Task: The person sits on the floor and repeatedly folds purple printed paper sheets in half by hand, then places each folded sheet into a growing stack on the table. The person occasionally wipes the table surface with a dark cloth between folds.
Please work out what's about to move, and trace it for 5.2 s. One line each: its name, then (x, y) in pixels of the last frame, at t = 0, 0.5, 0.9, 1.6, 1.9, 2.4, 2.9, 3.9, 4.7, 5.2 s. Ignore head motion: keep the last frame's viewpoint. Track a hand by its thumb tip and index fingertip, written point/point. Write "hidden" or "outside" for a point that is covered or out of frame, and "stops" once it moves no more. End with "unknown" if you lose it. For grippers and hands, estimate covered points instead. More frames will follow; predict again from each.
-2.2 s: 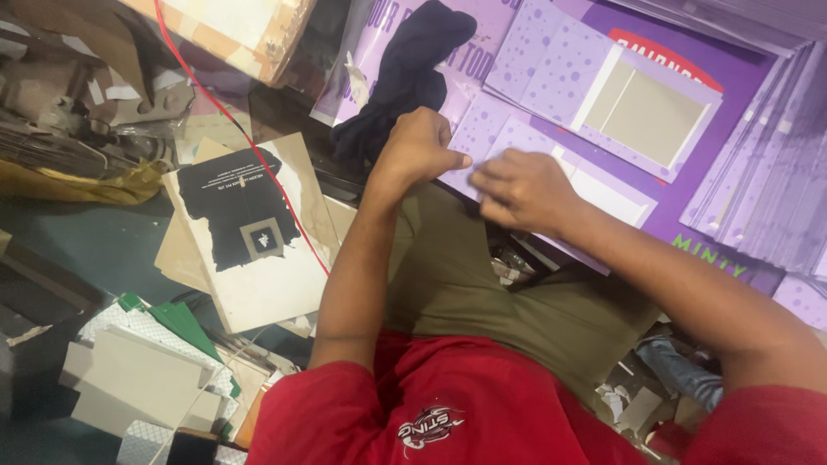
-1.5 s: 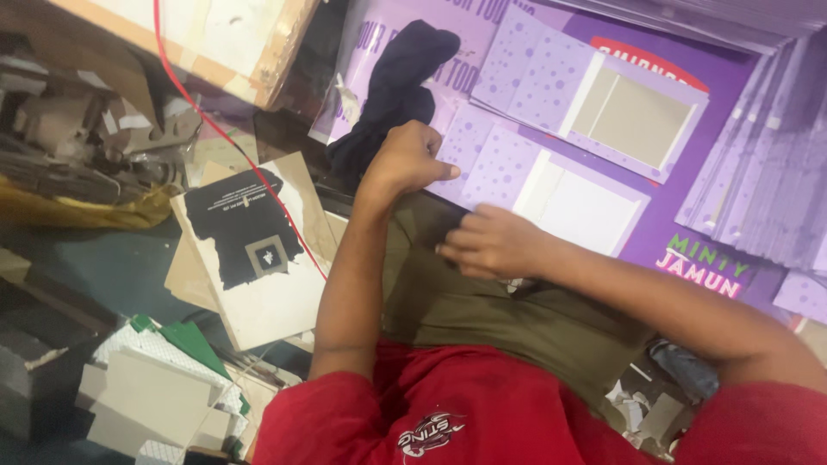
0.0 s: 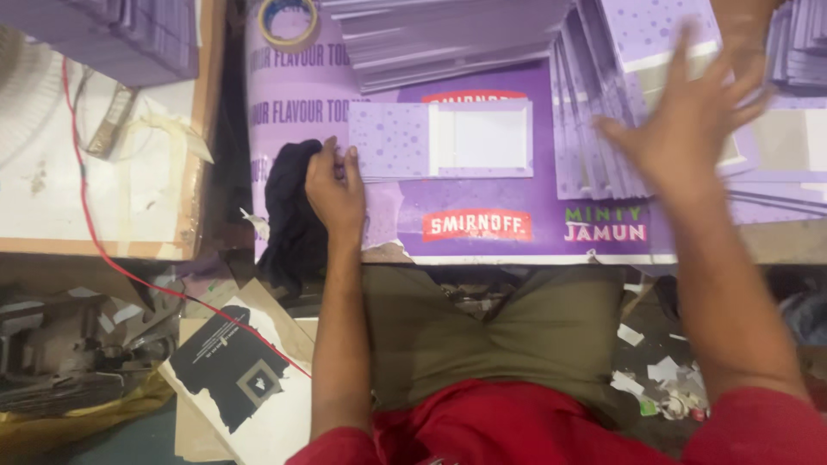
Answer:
dark cloth: (292, 213) (292, 213) (292, 213) (292, 213) (292, 213) (292, 213) (292, 213) (460, 210) (342, 196) (241, 248)
purple dotted sheet with grey panel: (672, 62) (682, 70) (667, 74) (660, 81) (664, 79) (667, 67) (583, 114) (432, 199) (424, 212) (444, 211)
left hand: (357, 157)/(338, 143) (355, 162)/(338, 146) (355, 162)/(335, 147) (359, 170)/(334, 157) (453, 186)/(433, 170) (491, 185)/(475, 164) (381, 218)/(341, 208) (486, 231)/(489, 206) (363, 208)/(354, 195) (266, 271)/(253, 266)
right hand: (589, 135)/(667, 44) (649, 128)/(696, 69) (651, 124)/(710, 56) (636, 123)/(710, 46) (638, 130)/(697, 51) (687, 84)/(704, 42) unknown

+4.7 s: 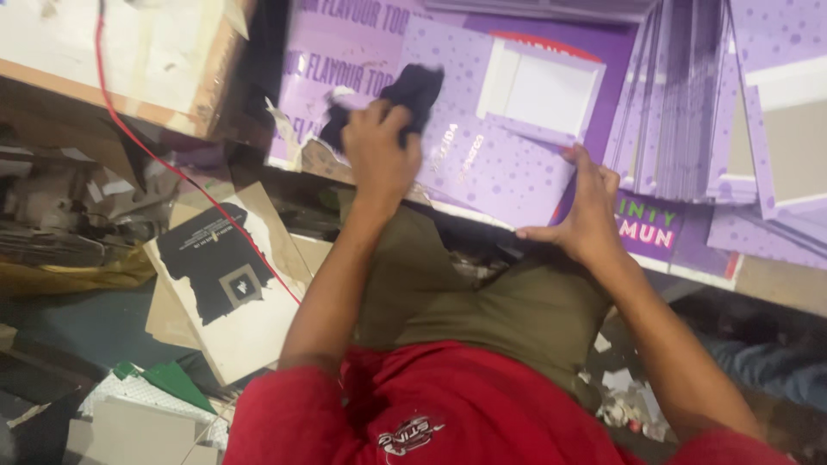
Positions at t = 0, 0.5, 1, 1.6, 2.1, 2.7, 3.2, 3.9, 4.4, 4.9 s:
dark cloth: (388, 110) (266, 128) (441, 146) (321, 121) stops
purple dotted sheet with grey panel: (465, 158) (489, 162) (480, 171) (471, 162) (474, 183) (476, 185) (497, 177) (505, 181) (486, 188) (485, 187)
left hand: (403, 132)/(399, 115) (287, 164)/(275, 154) (486, 171)/(490, 142) (453, 154)/(395, 99) (428, 170)/(409, 156) (423, 167)/(399, 139) (466, 166)/(447, 129) (483, 167)/(468, 136) (424, 164)/(407, 142) (423, 168)/(392, 166)
right hand: (521, 238)/(577, 144) (574, 214)/(553, 192) (489, 227)/(521, 154) (490, 221)/(482, 171) (473, 211)/(463, 189) (475, 201)/(468, 184) (475, 196)/(473, 184) (481, 188)/(477, 167) (471, 204)/(440, 186) (461, 207)/(428, 196)

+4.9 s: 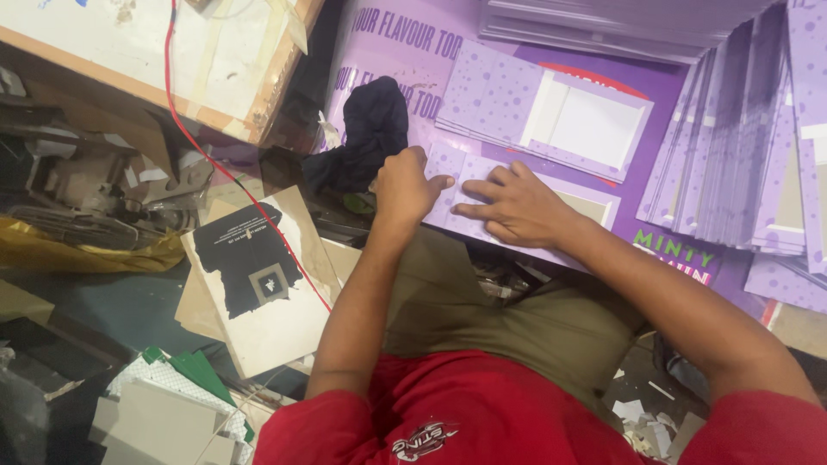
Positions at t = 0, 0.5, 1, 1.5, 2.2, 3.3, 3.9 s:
purple dotted sheet with grey panel: (514, 207) (521, 204) (519, 212) (524, 207) (537, 102) (538, 110) (545, 103)
left hand: (453, 181)/(423, 177) (455, 172)/(442, 168) (449, 180)/(437, 178) (454, 198)/(448, 168) (468, 101)/(440, 87) (466, 91)/(445, 61) (474, 82)/(447, 62)
right hand: (488, 224)/(456, 210) (487, 183)/(473, 160) (480, 199)/(469, 173) (493, 197)/(493, 159) (536, 169)/(547, 81) (586, 120)/(614, 49) (620, 125)/(639, 130)

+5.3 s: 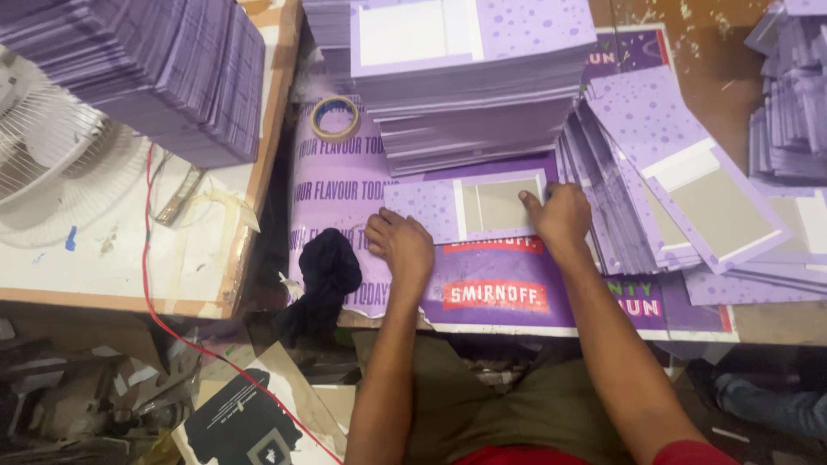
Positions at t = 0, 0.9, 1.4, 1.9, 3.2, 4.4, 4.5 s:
left hand: (413, 221)/(381, 212) (407, 237)/(376, 227) (413, 248)/(383, 237) (409, 249)/(378, 237) (556, 397)/(559, 392) (516, 360)/(507, 347) (516, 361)/(507, 348)
right hand: (521, 198)/(546, 199) (506, 315)/(518, 297) (476, 404)/(472, 395) (479, 388)/(474, 377) (482, 373)/(475, 353) (482, 391)/(478, 379) (482, 392)/(477, 378)

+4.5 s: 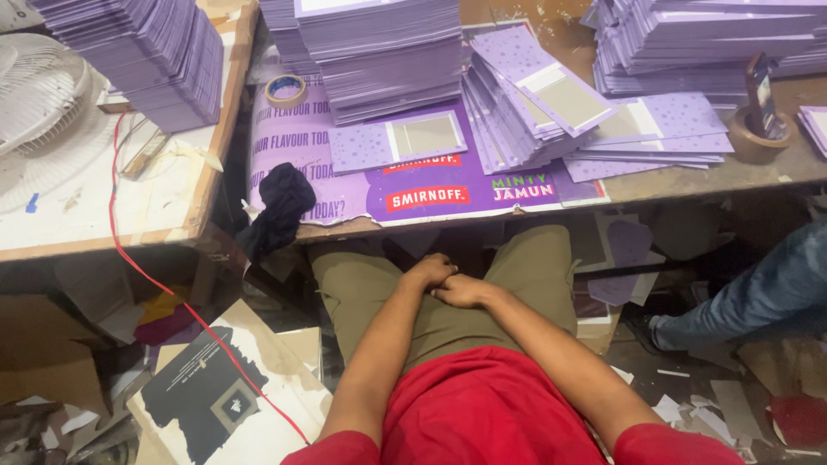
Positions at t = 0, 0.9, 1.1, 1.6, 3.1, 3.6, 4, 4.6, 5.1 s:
purple dotted sheet with grey panel: (541, 80) (541, 80) (543, 78) (576, 57) (410, 174) (411, 177) stops
left hand: (458, 268)/(452, 266) (455, 279)/(450, 274) (457, 276)/(451, 268) (463, 272)/(461, 264) (364, 173)/(356, 160) stops
right hand: (432, 294)/(428, 290) (582, 120)/(613, 121) (582, 107)/(586, 120) (642, 71)/(645, 65) (420, 177)/(410, 170) (409, 161)/(400, 156) (410, 185)/(401, 180) (407, 190)/(397, 184) (416, 205)/(400, 200)

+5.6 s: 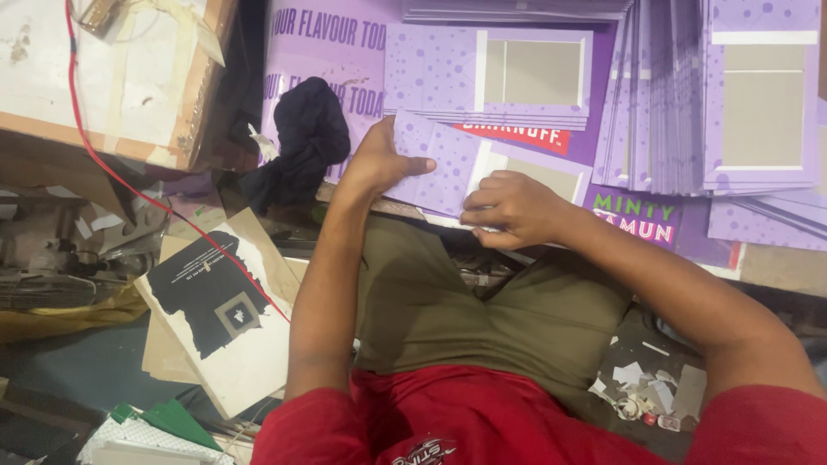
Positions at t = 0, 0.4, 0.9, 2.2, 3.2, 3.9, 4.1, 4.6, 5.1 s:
purple dotted sheet with grey panel: (486, 174) (484, 177) (488, 177) (492, 187) (517, 196) (485, 197) (488, 193) (503, 82) (491, 83)
left hand: (432, 166)/(423, 126) (432, 169)/(427, 127) (428, 151)/(408, 129) (420, 139)/(400, 138) (504, 216)/(503, 172) (400, 181)/(401, 159) (420, 185)/(418, 146) (408, 99)/(393, 62) (408, 94)/(390, 61)
right hand: (482, 233)/(469, 221) (491, 154)/(484, 141) (444, 217)/(435, 204) (441, 206)/(440, 173) (495, 226)/(493, 200) (485, 250)/(481, 171) (494, 254)/(484, 165) (524, 164)/(500, 60) (525, 158)/(492, 61)

